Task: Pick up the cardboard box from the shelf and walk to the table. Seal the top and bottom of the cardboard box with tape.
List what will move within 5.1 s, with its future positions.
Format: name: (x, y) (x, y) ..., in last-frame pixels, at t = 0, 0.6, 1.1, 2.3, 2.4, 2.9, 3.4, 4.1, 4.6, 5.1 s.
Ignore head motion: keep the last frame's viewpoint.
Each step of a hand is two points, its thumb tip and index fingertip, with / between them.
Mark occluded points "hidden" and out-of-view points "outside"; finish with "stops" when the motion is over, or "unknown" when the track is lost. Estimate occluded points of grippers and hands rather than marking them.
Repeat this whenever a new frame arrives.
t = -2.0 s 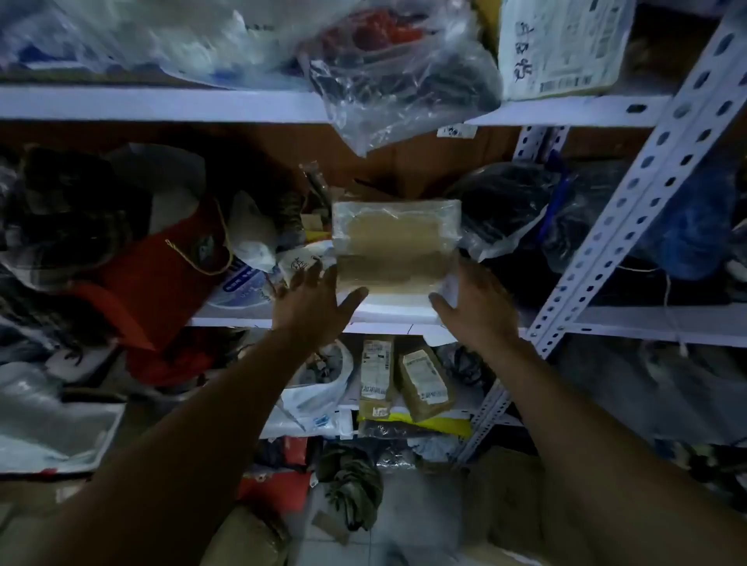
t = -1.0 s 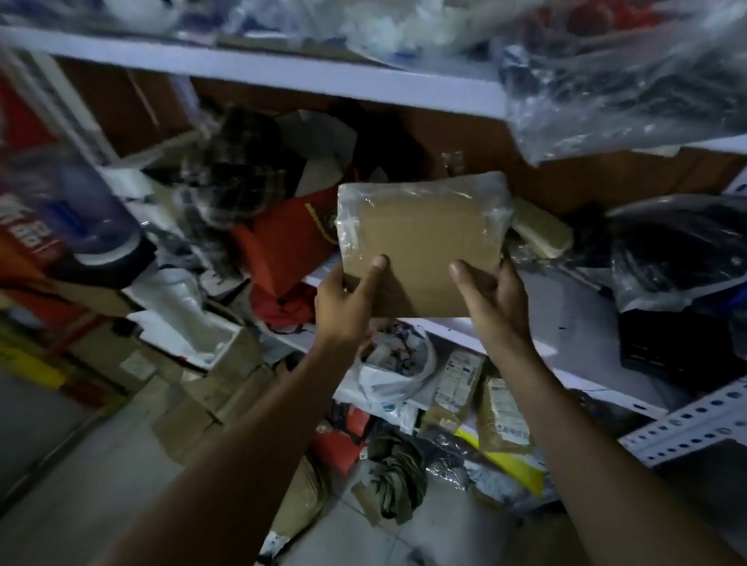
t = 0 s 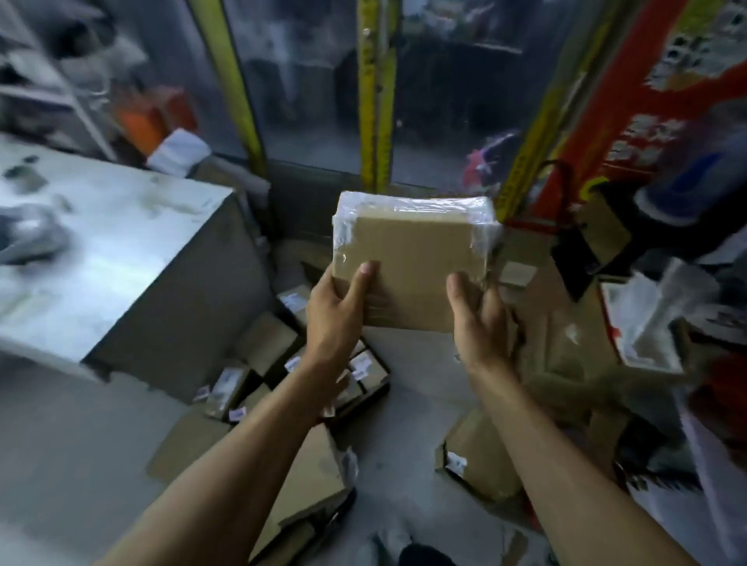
taped brown cardboard box: (413, 261) (71, 418) outside outside outside outside hidden hidden hidden hidden
left hand: (368, 262)/(367, 269) (5, 470)/(29, 472) outside outside unknown
right hand: (451, 278)/(464, 267) (128, 391)/(149, 352) outside outside outside outside unknown

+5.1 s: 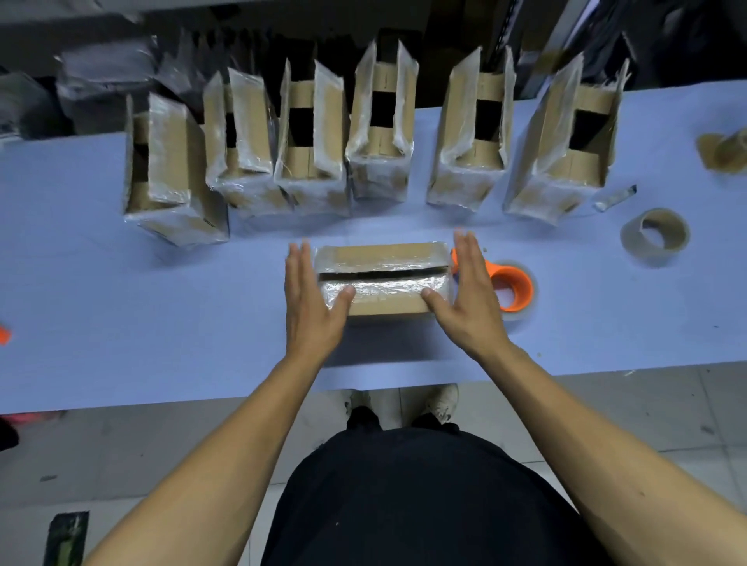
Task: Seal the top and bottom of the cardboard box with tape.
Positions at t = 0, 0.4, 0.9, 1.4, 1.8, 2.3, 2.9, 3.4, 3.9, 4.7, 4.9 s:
taped brown cardboard box: (384, 280) (382, 277) (389, 266) (404, 265) (405, 268) (399, 276) (395, 273) (395, 273) (395, 271) (411, 266) (416, 262)
orange and blue tape dispenser: (504, 287) (504, 287) (504, 287) (502, 267) (487, 217) (411, 233) (406, 231) (409, 245) (397, 252) (407, 246) (464, 246)
left hand: (346, 285)/(307, 241) (380, 307)/(362, 263) (388, 297)/(372, 253) (398, 295)/(382, 249) (399, 295)/(389, 251) (367, 273)/(377, 250) (358, 231)/(369, 235) (319, 245)/(331, 255) (341, 272)/(345, 277) (356, 243)/(366, 242) (359, 239)/(371, 248)
right hand: (427, 289)/(454, 235) (407, 297)/(405, 260) (444, 270)/(450, 239) (491, 300)/(493, 259) (484, 247)/(509, 223) (414, 262)/(418, 222) (412, 255)/(412, 218) (401, 266)/(409, 234) (392, 265)/(400, 237) (408, 259)/(413, 226) (468, 266)/(473, 233)

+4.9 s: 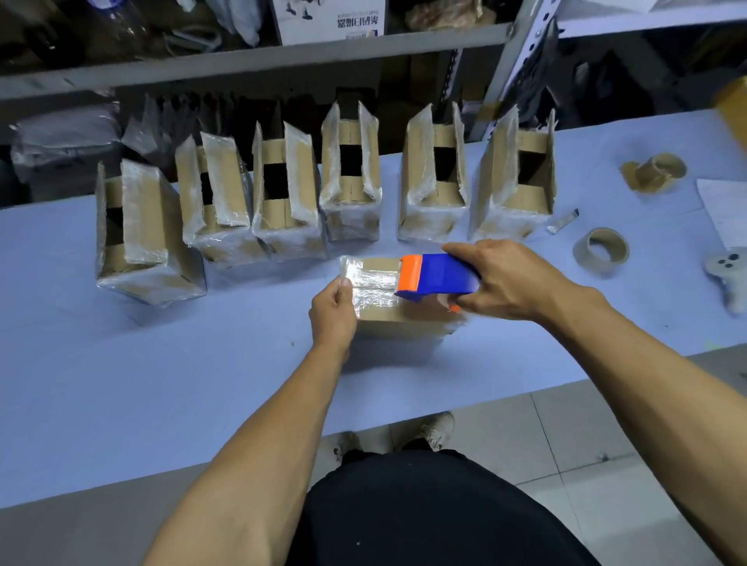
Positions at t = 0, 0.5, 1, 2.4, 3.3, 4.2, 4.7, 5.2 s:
taped brown cardboard box: (399, 298) (412, 296) (419, 291) (410, 278) (403, 288) (409, 336) (418, 343) (418, 343)
orange and blue tape dispenser: (440, 278) (500, 295) (493, 299) (500, 304) (502, 283) (489, 281) (477, 255) (470, 273)
left hand: (342, 281)/(353, 287) (353, 275)/(357, 274) (437, 291)/(424, 256) (438, 287)/(432, 256) (428, 295)/(425, 254) (402, 292)/(395, 280) (422, 243)/(435, 254) (425, 262)/(435, 279)
right hand: (448, 297)/(449, 267) (496, 319)/(504, 287) (489, 325)/(497, 298) (495, 317)/(496, 297) (498, 304)/(520, 291) (470, 291)/(496, 283) (464, 280)/(474, 246) (463, 298)/(463, 261)

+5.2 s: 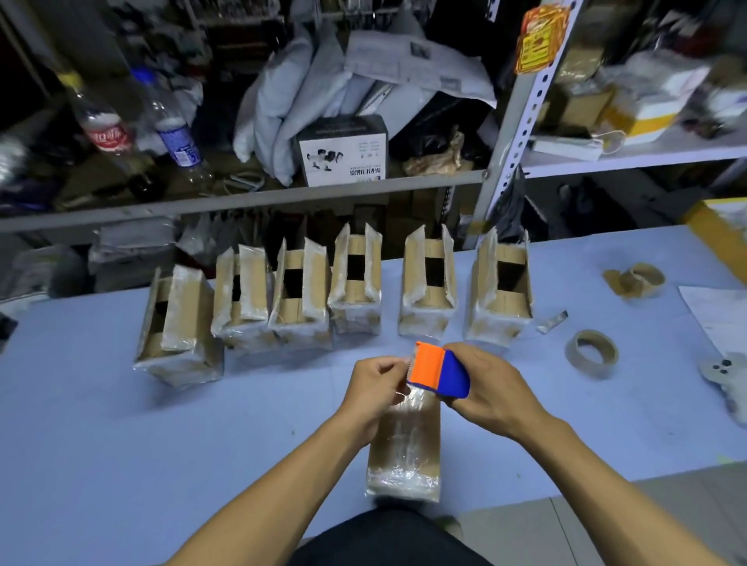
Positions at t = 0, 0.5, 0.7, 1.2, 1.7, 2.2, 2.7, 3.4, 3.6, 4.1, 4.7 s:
taped brown cardboard box: (405, 443) (405, 443) (405, 443) (405, 443) (399, 429) (400, 425) (399, 427) (399, 441) (398, 440) (404, 361) (396, 362)
orange and blue tape dispenser: (441, 372) (443, 367) (466, 370) (469, 369) (466, 375) (466, 378) (475, 389) (483, 391) stops
left hand: (408, 360)/(415, 376) (400, 361)/(410, 365) (372, 351)/(377, 357) (368, 361)/(376, 367) (380, 361)/(381, 372) (409, 366)/(400, 366) (411, 368)/(400, 366) (386, 375)/(379, 367) (384, 372)/(382, 370) (380, 342)/(382, 344) (386, 343)/(375, 330)
right hand: (440, 394)/(441, 360) (439, 388)/(456, 362) (468, 386)/(477, 363) (470, 387)/(478, 362) (462, 395)/(473, 370) (462, 397)/(473, 374) (486, 407)/(484, 378) (471, 418)/(478, 376) (460, 385)/(455, 384) (428, 353)/(427, 348) (398, 348)/(419, 354)

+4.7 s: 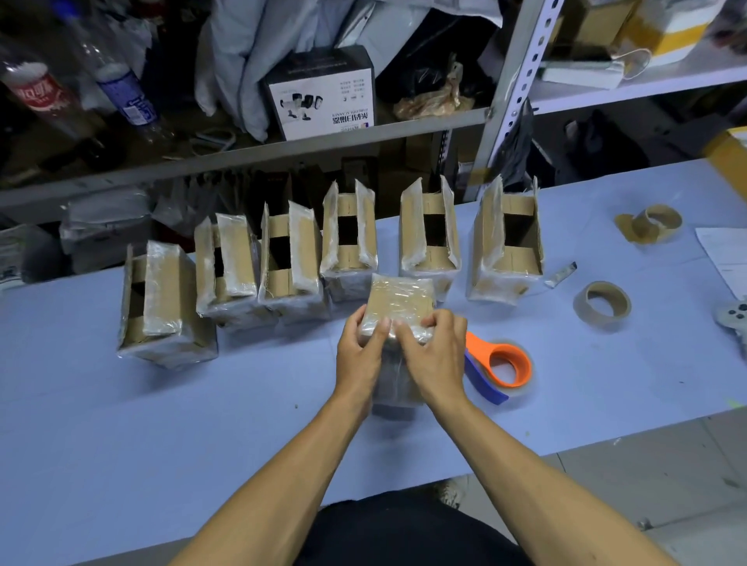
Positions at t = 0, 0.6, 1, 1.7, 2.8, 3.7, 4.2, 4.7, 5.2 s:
taped brown cardboard box: (398, 338) (415, 408) (396, 360) (404, 408) (404, 412) (404, 412) (404, 412) (404, 412) (396, 410)
orange and blue tape dispenser: (495, 365) (495, 365) (495, 365) (495, 365) (452, 298) (433, 318) (451, 321) (463, 336) (461, 344)
left hand: (386, 316)/(374, 302) (363, 336)/(356, 368) (354, 342)/(341, 341) (399, 343)/(382, 329) (411, 260)/(419, 274) (402, 305)/(407, 307) (363, 308)/(368, 307) (354, 340)/(356, 346) (359, 331)/(366, 345)
right hand: (400, 321)/(422, 325) (415, 398)/(406, 355) (435, 355)/(456, 339) (423, 358)/(424, 330) (439, 321)/(471, 310) (428, 345)/(443, 302) (451, 347)/(465, 321) (467, 357)/(473, 330) (457, 367)/(469, 340)

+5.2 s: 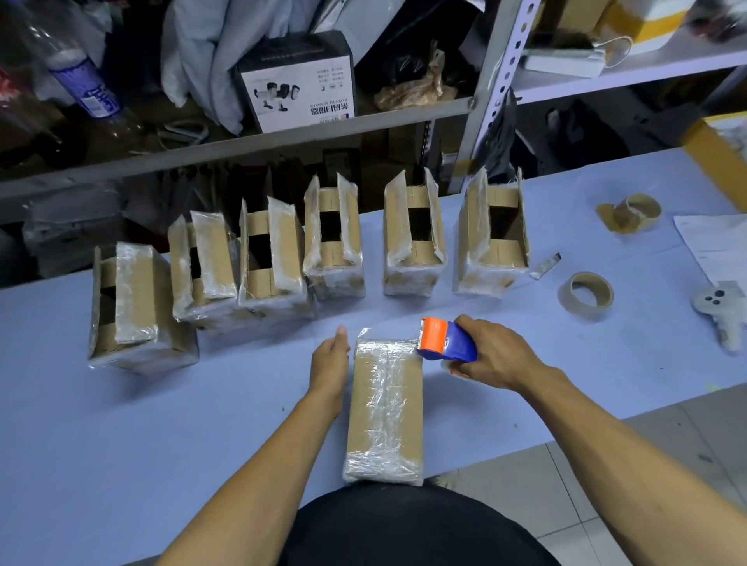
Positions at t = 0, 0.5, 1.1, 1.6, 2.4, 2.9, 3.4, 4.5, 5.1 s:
taped brown cardboard box: (385, 411) (383, 413) (382, 413) (379, 420) (371, 347) (366, 344) (380, 361) (363, 360) (131, 435)
orange and blue tape dispenser: (449, 341) (476, 353) (452, 354) (463, 353) (473, 359) stops
left hand: (345, 331)/(353, 345) (386, 341)/(373, 333) (389, 340)/(372, 334) (367, 344)/(367, 341) (355, 329)/(358, 328) (360, 325)/(346, 306) (356, 295)/(366, 308) (326, 365)/(320, 357) (109, 442)/(119, 437)
right hand: (446, 365)/(458, 337) (474, 379)/(485, 351) (455, 366)/(450, 342) (440, 349)/(441, 348) (395, 318)/(401, 335) (369, 327)/(391, 304) (389, 341)/(406, 306) (400, 355)/(403, 330) (211, 396)/(218, 375)

